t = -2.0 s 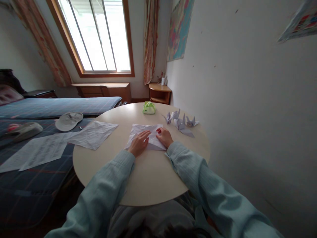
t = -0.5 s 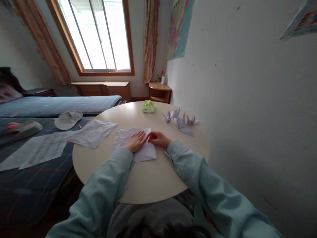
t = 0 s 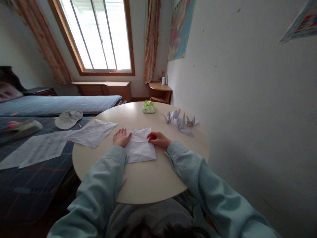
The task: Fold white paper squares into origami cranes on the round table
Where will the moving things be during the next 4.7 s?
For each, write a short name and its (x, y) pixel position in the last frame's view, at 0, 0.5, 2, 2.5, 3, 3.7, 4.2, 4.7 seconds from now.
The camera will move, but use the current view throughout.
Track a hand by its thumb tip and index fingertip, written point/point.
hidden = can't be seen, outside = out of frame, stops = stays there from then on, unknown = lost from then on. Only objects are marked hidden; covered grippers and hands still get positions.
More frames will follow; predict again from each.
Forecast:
creased white paper square: (137, 145) (142, 130) hidden hidden (93, 132) (91, 133) stops
left hand: (132, 133)/(126, 129) (129, 129)/(119, 124) unknown
right hand: (150, 142)/(147, 139) (156, 133)/(153, 132) (153, 135)/(152, 130) (153, 136)/(152, 131) (153, 136)/(151, 132) (155, 134)/(155, 130) (171, 124)/(172, 121) (168, 122)/(174, 115)

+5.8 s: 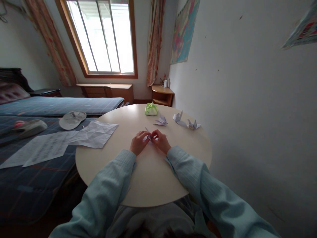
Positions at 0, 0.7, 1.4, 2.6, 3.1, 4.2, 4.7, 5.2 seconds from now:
right hand: (151, 137)/(151, 136) (151, 140)/(149, 140) (155, 132)/(154, 131) (154, 135)/(157, 133) (155, 134)/(158, 134) (152, 137)/(151, 133) stops

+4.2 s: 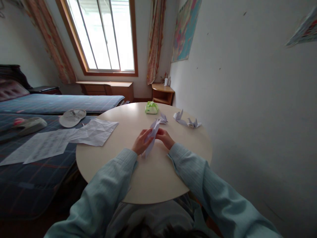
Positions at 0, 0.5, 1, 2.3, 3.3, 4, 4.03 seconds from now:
left hand: (153, 137)/(153, 128) (150, 134)/(153, 128) (153, 138)/(153, 126) (148, 133)/(149, 132) (149, 135)/(149, 140) stops
right hand: (153, 135)/(152, 131) (153, 135)/(150, 131) (153, 133)/(151, 132) (156, 129)/(156, 130) (152, 134)/(154, 130) stops

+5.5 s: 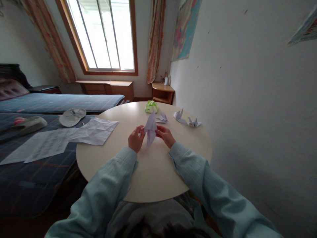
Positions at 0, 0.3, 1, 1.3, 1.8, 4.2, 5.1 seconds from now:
large white origami crane: (151, 130) (150, 130) (149, 133) (149, 133) (149, 133) (145, 135) (148, 136)
left hand: (143, 130)/(144, 127) (143, 131)/(143, 123) (148, 134)/(147, 129) (147, 134)/(146, 129) (146, 133)/(146, 128) (141, 131)/(128, 124) (144, 133)/(144, 127)

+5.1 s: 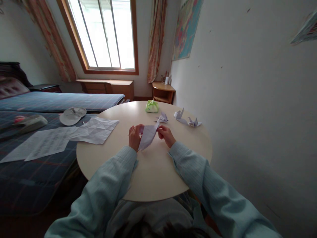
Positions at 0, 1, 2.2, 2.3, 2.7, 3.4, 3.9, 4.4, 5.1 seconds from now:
right hand: (156, 128)/(158, 130) (159, 128)/(158, 129) (163, 127)/(162, 127) (162, 127)/(162, 127) (160, 128)/(159, 128) (158, 129)/(159, 129) (156, 130)/(157, 128) (155, 131)/(155, 128) (151, 137)/(152, 132)

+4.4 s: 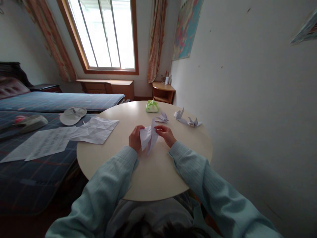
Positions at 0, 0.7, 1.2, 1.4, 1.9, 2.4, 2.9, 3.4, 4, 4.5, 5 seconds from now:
large white origami crane: (149, 137) (149, 137) (152, 138) (153, 134) (153, 132) (153, 130) (153, 130) (154, 130) (154, 134) (154, 134) (155, 132)
right hand: (155, 131)/(155, 128) (151, 137)/(152, 132) (152, 138)/(153, 132) (154, 134)/(156, 131) (158, 129)/(160, 130) (161, 127)/(163, 129) (163, 126)/(165, 128) (162, 125)/(164, 127) (158, 127)/(157, 125) (160, 126)/(160, 122) (164, 124)/(166, 125)

